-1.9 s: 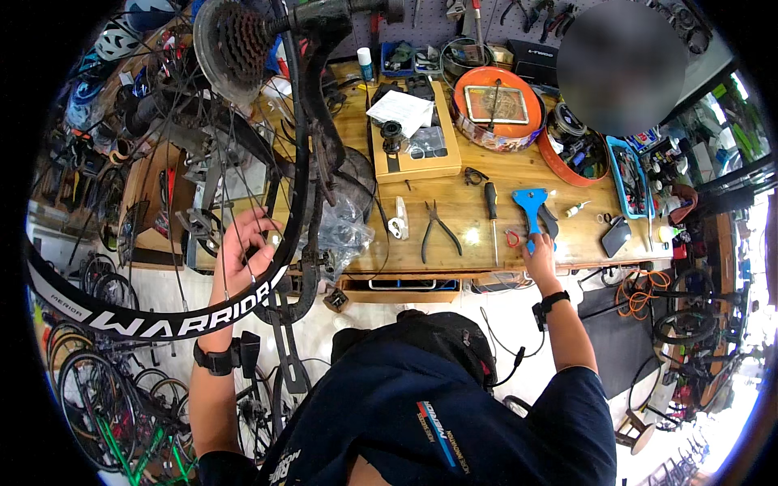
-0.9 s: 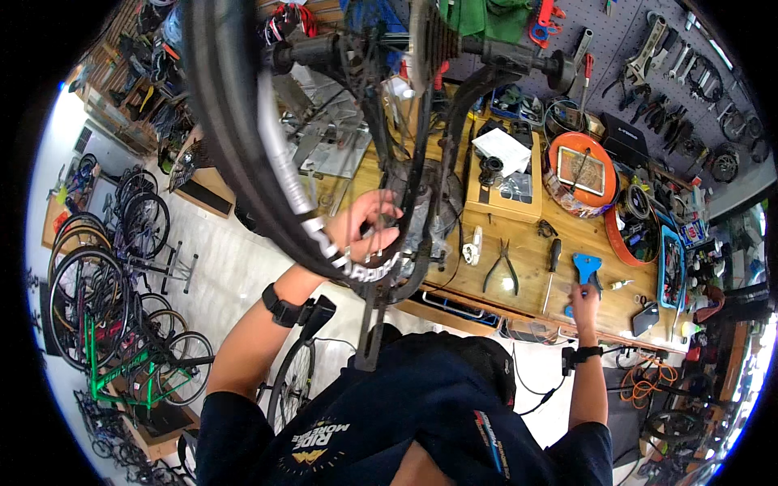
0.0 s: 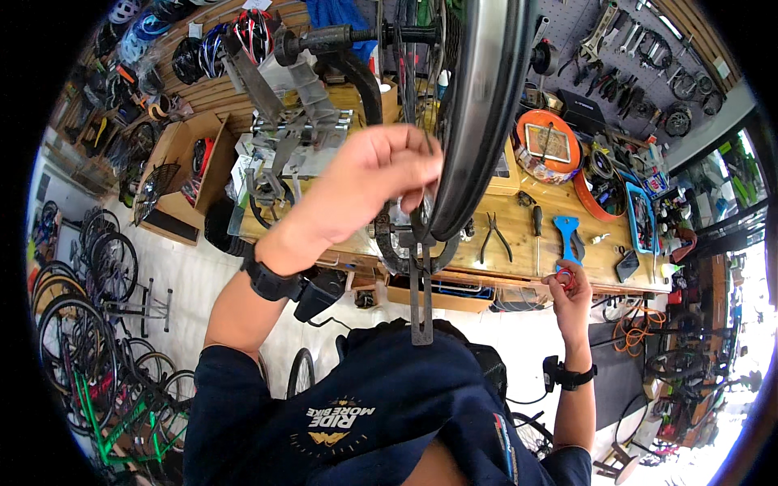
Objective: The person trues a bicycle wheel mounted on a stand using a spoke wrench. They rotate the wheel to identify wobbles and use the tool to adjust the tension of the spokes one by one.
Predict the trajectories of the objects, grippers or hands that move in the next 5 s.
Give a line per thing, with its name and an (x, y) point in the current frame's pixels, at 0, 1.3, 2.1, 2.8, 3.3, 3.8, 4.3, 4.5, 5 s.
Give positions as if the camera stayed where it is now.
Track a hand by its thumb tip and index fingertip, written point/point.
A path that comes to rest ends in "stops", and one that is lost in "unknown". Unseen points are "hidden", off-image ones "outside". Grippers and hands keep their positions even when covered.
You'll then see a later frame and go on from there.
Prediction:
black bicycle wheel: (462, 55) (462, 64) (395, 47) (385, 37) (382, 43) (462, 17) (443, 24) stops
blue spoke tension meter: (568, 239) (568, 239) (568, 239) (565, 242) (571, 203) (489, 143) (483, 133) (485, 142) (503, 147)
red spoke wrench: (563, 277) (537, 265) (518, 241) stops
left hand: (436, 160)/(443, 167) (413, 74)/(436, 60) (370, 160)/(367, 146) (417, 199)/(409, 175) (410, 199)/(400, 179) (452, 238)/(388, 148) (425, 246)/(392, 177) (426, 248)/(393, 181) (411, 250)/(359, 184)
right hand: (553, 279)/(559, 262) (538, 269)/(537, 250) (509, 250)/(517, 241) (554, 249)/(577, 230) (565, 211)/(574, 180) (475, 182)/(468, 138) (471, 176)/(465, 131) (471, 185)/(467, 135) (456, 173)/(459, 125)

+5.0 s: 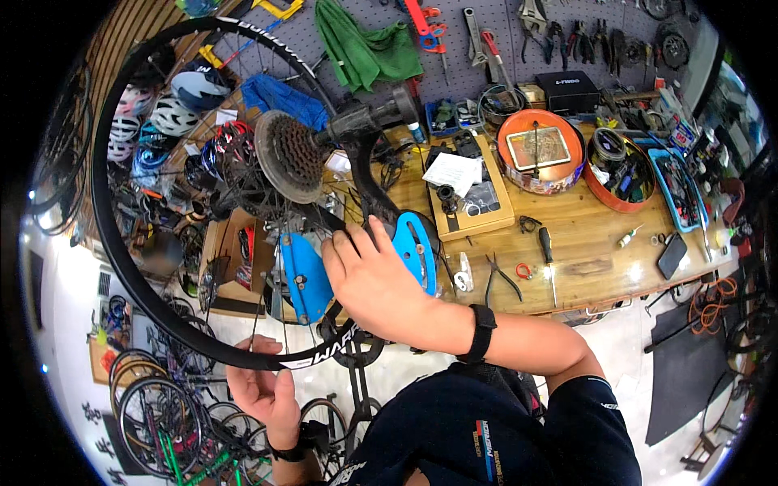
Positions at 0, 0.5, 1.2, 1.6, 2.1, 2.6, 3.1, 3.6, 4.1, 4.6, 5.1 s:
black bicycle wheel: (261, 164) (257, 179) (253, 180) (254, 179) (251, 183) (259, 174) (256, 178) (248, 192) (272, 177) (268, 188) (283, 157)
blue spoke tension meter: (346, 267) (333, 254) (351, 260) (351, 266) (345, 268) (357, 263) (356, 263) (511, 250) (596, 269) (586, 274) (586, 274)
red spoke wrench: (524, 271) (524, 271) (524, 271) (524, 271) (524, 271) (524, 271) (524, 271) (524, 271) (524, 271) (519, 273) (483, 283)
left hand: (286, 374)/(245, 339) (296, 370)/(247, 337) (300, 368)/(252, 334) (299, 369)/(250, 334) (295, 371)/(249, 334) (292, 370)/(249, 337) (296, 369)/(248, 334) (286, 379)/(254, 330) (310, 277)/(316, 248) (323, 289)/(336, 257) (342, 292)/(344, 252)
right hand: (353, 281)/(334, 238) (377, 262)/(363, 231) (396, 267)/(377, 239) (397, 273)/(377, 244) (395, 278)/(374, 248) (386, 262)/(361, 234) (396, 270)/(377, 244) (526, 252)/(529, 219) (594, 269)/(608, 251) (532, 278)/(530, 258) (532, 253)/(540, 248)

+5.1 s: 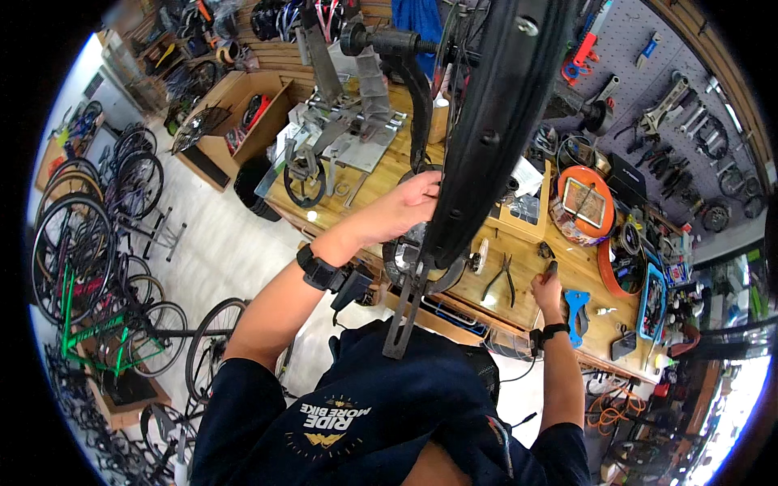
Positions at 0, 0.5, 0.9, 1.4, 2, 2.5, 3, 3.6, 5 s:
black bicycle wheel: (486, 61) (513, 74) (515, 79) (468, 63) (471, 63) (476, 67) (475, 62) (478, 58) (468, 53)
red spoke wrench: (524, 276) (522, 251) (508, 239) (512, 221) (477, 215) (485, 221) (468, 209) (458, 210) hidden
left hand: (445, 211)/(453, 176) (455, 221)/(449, 185) (451, 213)/(455, 182) (438, 210)/(444, 180) (434, 198)/(443, 189) (441, 210)/(446, 192) (436, 204)/(444, 190) (433, 207)/(437, 190) (437, 228)/(440, 192)
right hand: (537, 276)/(544, 277) (511, 257)/(518, 254) (486, 247)/(491, 229) (484, 226)/(480, 208) (449, 226)/(441, 212) (443, 229)/(439, 225) (430, 220)/(426, 212) (424, 236)/(415, 224) (430, 225)/(441, 205)

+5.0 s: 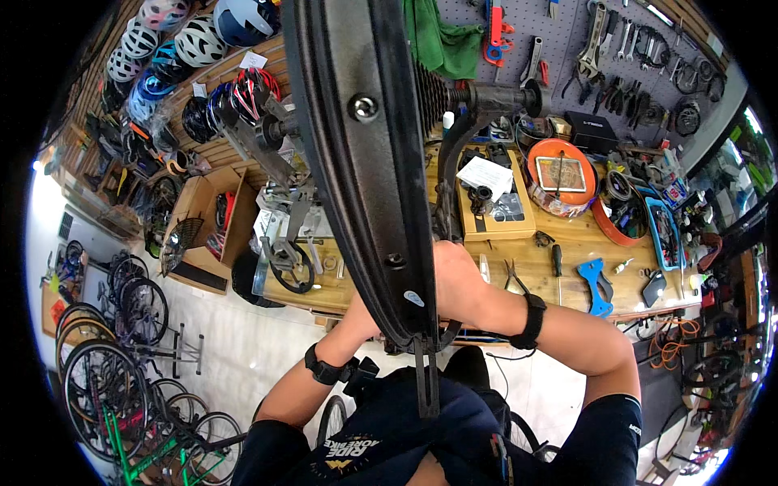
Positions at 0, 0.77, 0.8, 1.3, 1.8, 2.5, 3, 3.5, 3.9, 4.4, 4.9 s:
black bicycle wheel: (377, 97) (387, 98) (387, 100) (382, 106) (381, 103) (386, 101) (393, 109) (395, 109) (395, 108) stops
red spoke wrench: hidden (419, 270) (417, 269) (418, 270) (467, 223) (429, 244) (439, 260) (427, 261) (423, 261) (418, 266) (418, 268)
left hand: (421, 284)/(411, 245) (414, 281)/(411, 249) (413, 281)/(410, 249) (415, 281)/(407, 243) (416, 284)/(409, 243) (411, 284)/(407, 244) stops
right hand: (415, 279)/(418, 256) (401, 289)/(409, 274) (399, 288)/(406, 273) (412, 290)/(417, 283) (444, 240)/(458, 236) (418, 259)/(428, 245) (431, 276)/(439, 262) (418, 274)/(432, 265) (413, 278)/(428, 266) (408, 278)/(415, 266) (418, 284)/(420, 283)

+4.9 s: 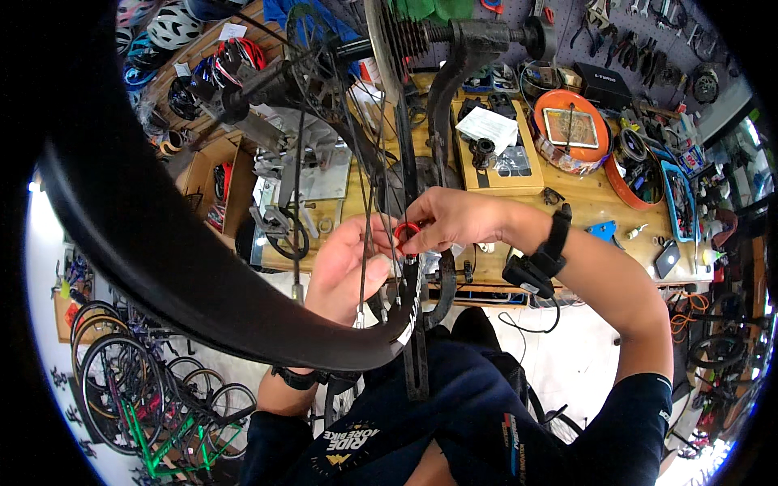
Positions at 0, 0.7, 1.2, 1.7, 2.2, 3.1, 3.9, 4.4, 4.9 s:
black bicycle wheel: (353, 51) (377, 56) (364, 59) (355, 50) (333, 64) (346, 55) (342, 56) stops
red spoke wrench: (406, 234) hidden hidden (403, 230) (400, 234) (404, 241) (405, 230) (419, 245) (404, 254)
left hand: (381, 257)/(392, 221) (403, 257)/(402, 226) (397, 256)/(397, 222) (394, 261)/(393, 223) (389, 272)/(388, 221) (396, 260)/(388, 210) (391, 232)/(384, 185) (397, 231)/(386, 183) (390, 228)/(384, 186)
right hand: (405, 253)/(409, 250) (422, 228)/(426, 225) (396, 228)/(418, 233) (404, 243)/(411, 245) (404, 237)/(409, 228) (407, 244)/(392, 237) (394, 246)/(407, 234) (420, 242)/(404, 235) (409, 264)/(382, 257)

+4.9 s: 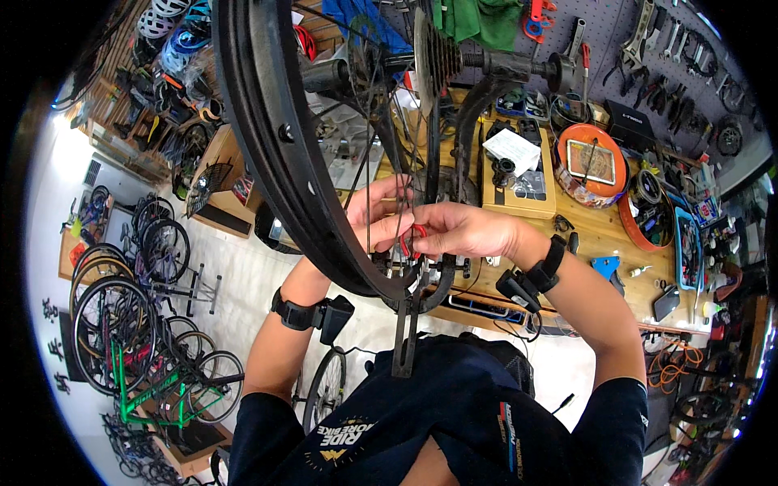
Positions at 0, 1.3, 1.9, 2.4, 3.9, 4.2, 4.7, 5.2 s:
black bicycle wheel: (387, 67) (390, 64) (392, 66) (395, 63) (399, 64) (397, 65) (398, 81) (410, 83)
red spoke wrench: (413, 242) (429, 245) (415, 244) (405, 246) (408, 244) (406, 243) hidden hidden
left hand: (405, 217)/(406, 182) (414, 216)/(415, 179) (412, 216)/(413, 177) (415, 237)/(416, 179) (409, 208)/(418, 186) (409, 209)/(418, 186) (409, 211)/(421, 187) (401, 213)/(420, 185)
right hand: (416, 250)/(394, 242) (425, 243)/(423, 225) (417, 244)/(396, 228) (428, 240)/(382, 236) (418, 246)/(401, 248) (397, 251)/(398, 255) (413, 241)/(402, 250) (392, 240)/(396, 234)

